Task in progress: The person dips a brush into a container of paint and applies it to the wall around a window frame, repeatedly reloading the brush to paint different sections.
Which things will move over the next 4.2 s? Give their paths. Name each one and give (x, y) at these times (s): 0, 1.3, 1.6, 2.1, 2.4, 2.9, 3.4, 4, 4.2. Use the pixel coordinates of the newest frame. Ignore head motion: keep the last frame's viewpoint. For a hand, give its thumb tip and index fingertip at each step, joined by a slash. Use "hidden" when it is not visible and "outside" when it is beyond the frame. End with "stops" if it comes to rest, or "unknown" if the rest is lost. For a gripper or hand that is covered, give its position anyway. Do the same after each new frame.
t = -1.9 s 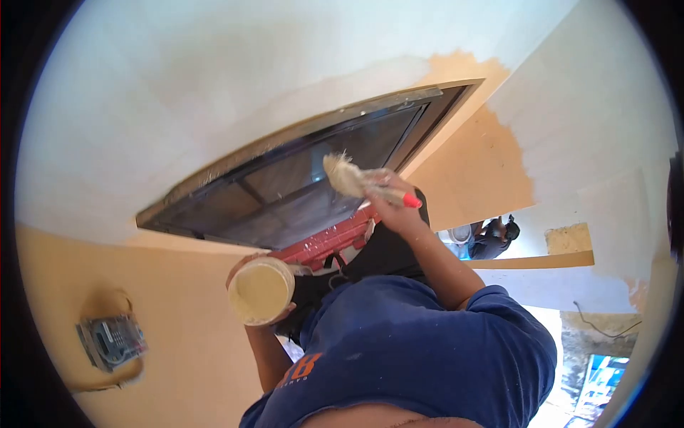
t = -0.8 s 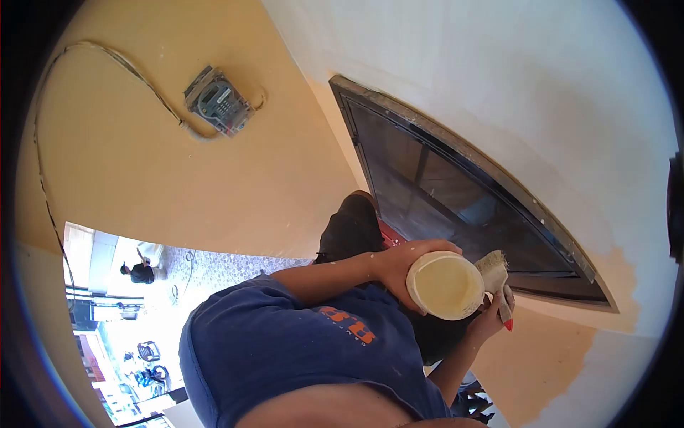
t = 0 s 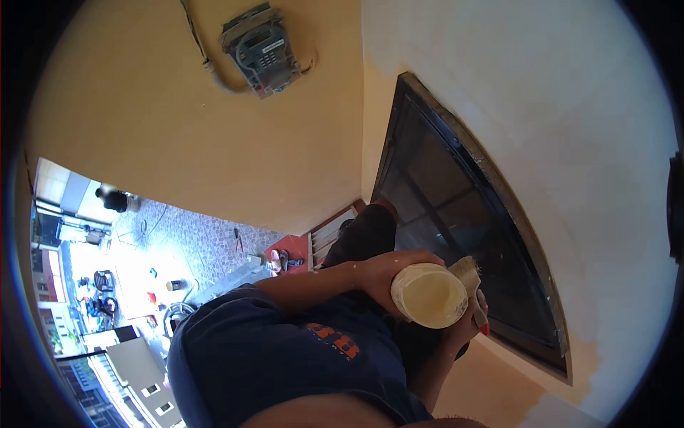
paintbrush with red-tipped handle: (473, 292) (512, 346) (506, 353) (499, 347) (493, 342) (477, 334) (476, 332) (476, 338) (478, 339)
small cream paint container: (430, 295) (452, 309) (449, 311) (449, 308) stops
left hand: (403, 319)/(443, 266) (428, 326)/(467, 282) (432, 331)/(469, 292) (439, 327)/(466, 290) (439, 326)/(464, 288) (436, 320)/(461, 281) stops
right hand: (474, 299)/(478, 292) (518, 360)/(525, 353) (524, 356)/(526, 349) (512, 340)/(505, 342) (505, 338)/(501, 342) (479, 330)/(477, 334) (475, 327)/(476, 332) (470, 336)/(478, 335) (471, 342)/(484, 339)

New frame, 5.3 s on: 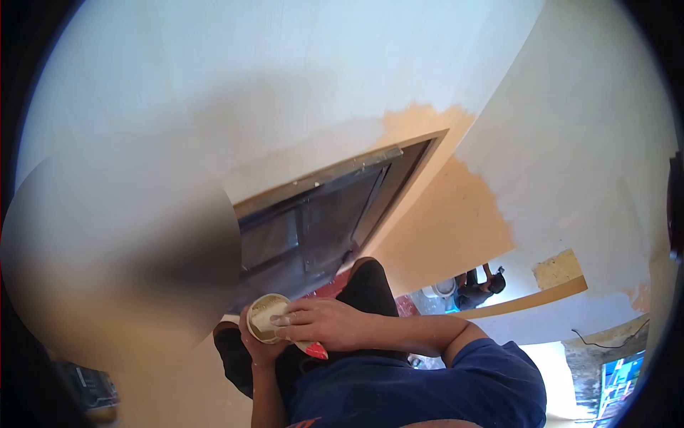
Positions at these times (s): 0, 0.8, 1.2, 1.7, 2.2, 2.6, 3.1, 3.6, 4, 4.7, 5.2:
paintbrush with red-tipped handle: (285, 326) (296, 315) (321, 289) (330, 284) (341, 268) (342, 270) (331, 276) (324, 297) (338, 263) (413, 152) (435, 145)
small cream paint container: (269, 318) (274, 310) (280, 308) (284, 308) (284, 307) (287, 303) (283, 307) (286, 306) (293, 298) (325, 292) (338, 287)
left hand: (296, 333)/(245, 307) (296, 326)/(250, 296) (300, 328)/(256, 292) (307, 332)/(260, 291) (305, 333)/(259, 293) (308, 330)/(264, 289) (303, 332)/(260, 291) (306, 327)/(261, 289) (316, 317)/(271, 280) (347, 316)/(317, 263) (358, 314)/(329, 259)
right hand: (300, 342)/(280, 332) (312, 332)/(298, 323) (335, 298)/(336, 283) (347, 294)/(346, 279) (365, 280)/(365, 262) (366, 285)/(368, 263) (347, 287)/(352, 269) (337, 304)/(335, 292) (350, 269)/(351, 251) (418, 159)/(418, 152) (432, 148)/(435, 144)

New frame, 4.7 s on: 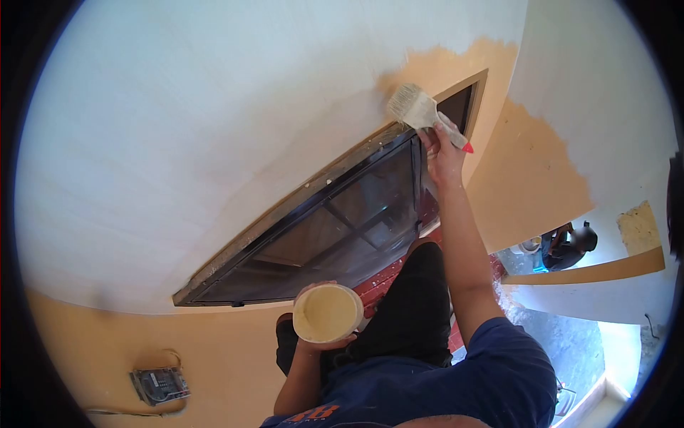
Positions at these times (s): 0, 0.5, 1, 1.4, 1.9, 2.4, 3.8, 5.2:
paintbrush with red-tipped handle: (431, 117) (462, 98) (384, 148) (446, 114) (395, 139) (409, 126) (474, 84) (457, 69)
small cream paint container: (327, 314) (336, 311) (342, 299) (328, 304) (329, 290) (334, 285) (336, 297) (337, 306)
left hand: (355, 336)/(316, 285) (362, 336)/(321, 283) (365, 328)/(332, 267) (356, 330)/(318, 272) (360, 302)/(335, 259) (353, 282)/(345, 255) (342, 279)/(344, 262) (321, 285)/(337, 270)
right hand: (439, 125)/(439, 115) (459, 103)/(463, 97) (385, 157)/(387, 147) (446, 118)/(449, 111) (396, 146)/(395, 136) (409, 131)/(412, 122) (473, 89)/(477, 82) (458, 74)/(458, 69)

